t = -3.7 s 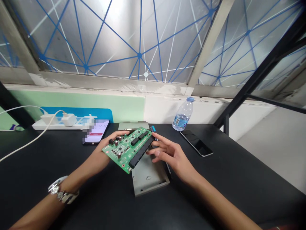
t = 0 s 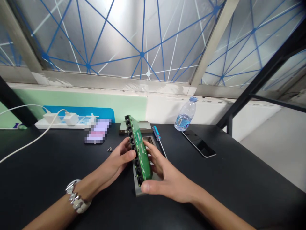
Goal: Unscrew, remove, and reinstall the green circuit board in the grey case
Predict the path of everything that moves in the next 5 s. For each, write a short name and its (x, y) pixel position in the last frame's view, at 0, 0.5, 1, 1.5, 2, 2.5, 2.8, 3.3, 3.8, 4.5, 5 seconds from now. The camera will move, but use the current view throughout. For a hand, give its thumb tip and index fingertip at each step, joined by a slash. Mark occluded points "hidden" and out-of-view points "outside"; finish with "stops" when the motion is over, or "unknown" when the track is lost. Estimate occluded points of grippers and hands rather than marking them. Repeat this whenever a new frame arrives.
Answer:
green circuit board: (138, 150) (142, 153) (142, 153) (144, 147) (143, 143) (138, 148) (141, 150) (141, 156) (133, 151) (139, 145) (136, 145)
left hand: (137, 150)/(140, 138) (140, 149)/(142, 136) (137, 146)/(140, 136) (134, 141)/(137, 132) (130, 140)/(138, 138) (134, 171)/(147, 155) (140, 167)/(139, 136) (136, 158)/(131, 124) (127, 147)/(119, 117) (126, 144)/(117, 118) (112, 129)/(127, 130)
right hand: (143, 191)/(142, 140) (140, 191)/(140, 141) (140, 186)/(139, 142) (148, 165)/(140, 154) (154, 153)/(154, 151) (155, 151)/(149, 141) (159, 148)/(153, 140) (159, 166)/(150, 163) (145, 187)/(147, 172) (152, 163)/(157, 163) (159, 152)/(155, 146)

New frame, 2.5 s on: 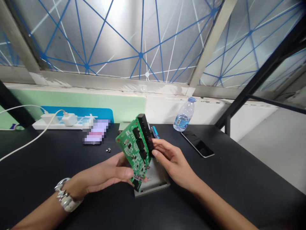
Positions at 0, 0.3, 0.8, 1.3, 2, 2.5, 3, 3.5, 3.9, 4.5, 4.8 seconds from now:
green circuit board: (137, 148) (140, 150) (139, 157) (132, 152) (138, 145) (135, 145) (131, 161) (135, 147) (142, 145) (144, 150) (142, 148)
left hand: (133, 172)/(145, 155) (139, 167)/(138, 136) (135, 159)/(130, 124) (126, 147)/(118, 117) (125, 145)/(116, 118) (111, 129)/(126, 130) (127, 141)/(134, 143) (126, 139)/(136, 138) (140, 155)/(139, 135) (145, 166)/(141, 136) (146, 169)/(139, 136)
right hand: (154, 151)/(147, 141) (157, 148)/(152, 140) (158, 166)/(149, 163) (143, 187)/(146, 172) (150, 164)/(156, 163) (158, 152)/(154, 146) (156, 153)/(152, 136) (144, 146)/(154, 123) (141, 142)/(141, 134) (142, 144)/(141, 134) (144, 143)/(141, 133)

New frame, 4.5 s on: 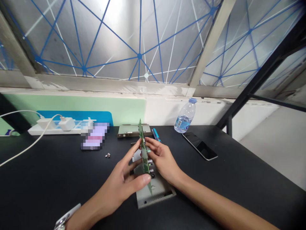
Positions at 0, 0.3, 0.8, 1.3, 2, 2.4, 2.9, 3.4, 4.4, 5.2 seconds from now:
green circuit board: (145, 156) (143, 153) (135, 148) (144, 153) (146, 160) (142, 161) (146, 165) (145, 155) (147, 155) (147, 160)
left hand: (147, 174)/(141, 141) (148, 178)/(140, 140) (146, 174)/(127, 135) (132, 149)/(130, 138) (134, 153)/(137, 147) (136, 151)/(140, 143) (138, 152)/(144, 142) (127, 147)/(141, 145) (140, 163)/(142, 142) (148, 190)/(149, 155)
right hand: (143, 150)/(141, 138) (145, 148)/(141, 137) (145, 168)/(140, 152) (164, 152)/(151, 147) (150, 157)/(141, 145) (150, 195)/(139, 136) (150, 190)/(140, 136) (153, 159)/(146, 133) (149, 155)/(147, 139) (157, 154)/(155, 139)

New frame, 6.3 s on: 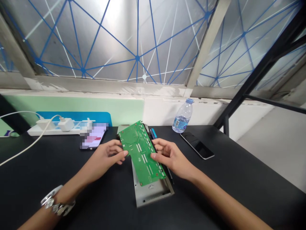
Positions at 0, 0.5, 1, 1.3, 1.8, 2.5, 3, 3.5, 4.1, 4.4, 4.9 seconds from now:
green circuit board: (141, 153) (139, 148) (142, 148) (146, 155) (137, 153) (135, 158) (143, 158) (145, 151) (156, 162) (150, 161) (145, 154)
left hand: (129, 152)/(127, 147) (126, 147)/(125, 152) (120, 141)/(126, 143) (127, 146)/(133, 145) (136, 162)/(137, 139) (128, 157)/(140, 147) (143, 164)/(142, 140) (134, 171)/(136, 138) (148, 196)/(147, 147) (137, 170)/(139, 141) (138, 159)/(145, 148)
right hand: (151, 157)/(149, 148) (151, 154)/(155, 154) (156, 147)/(155, 138) (155, 153)/(151, 134) (149, 170)/(148, 136) (148, 192)/(149, 142) (143, 182)/(148, 141) (152, 148)/(148, 138) (149, 174)/(147, 154) (147, 154)/(144, 146) (152, 151)/(149, 141)

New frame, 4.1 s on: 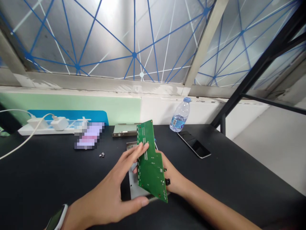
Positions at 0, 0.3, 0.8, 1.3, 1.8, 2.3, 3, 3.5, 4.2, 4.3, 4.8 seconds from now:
green circuit board: (151, 162) (145, 161) (139, 153) (143, 163) (137, 159) (127, 156) (135, 146) (134, 143) (139, 151) (139, 150) (133, 157)
left hand: (142, 197)/(142, 147) (131, 171)/(133, 140) (132, 159)/(140, 148) (136, 171)/(128, 137) (127, 162)/(118, 128) (127, 155)/(118, 127) (124, 151)/(117, 133) (121, 148)/(115, 131) (123, 149)/(125, 142) (125, 150)/(128, 143) (132, 160)/(134, 139)
right hand: (143, 175)/(142, 153) (142, 154)/(139, 145) (147, 150)/(145, 140) (156, 141)/(147, 138) (146, 155)/(150, 160) (139, 188)/(134, 165) (148, 151)/(155, 155) (149, 149)/(150, 148) (153, 152)/(150, 129) (153, 158)/(151, 126) (155, 189)/(141, 137)

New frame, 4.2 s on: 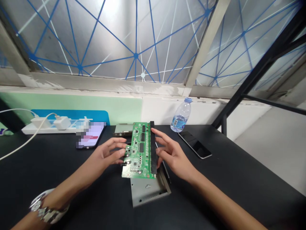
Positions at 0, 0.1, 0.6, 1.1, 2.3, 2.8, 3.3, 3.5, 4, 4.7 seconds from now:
green circuit board: (141, 151) (140, 149) (135, 157) (132, 160) (152, 161) (142, 157) (142, 169) (142, 172) (142, 174) (145, 174)
left hand: (125, 149)/(127, 141) (126, 149)/(129, 142) (133, 159)/(136, 139) (124, 157)/(138, 148) (137, 190)/(145, 147) (126, 151)/(133, 141) (133, 158)/(132, 157) (134, 162)/(132, 163) (131, 166)/(130, 174) (135, 172)/(134, 175)
right hand: (155, 152)/(152, 129) (154, 158)/(153, 126) (157, 188)/(142, 136) (156, 173)/(154, 129) unknown

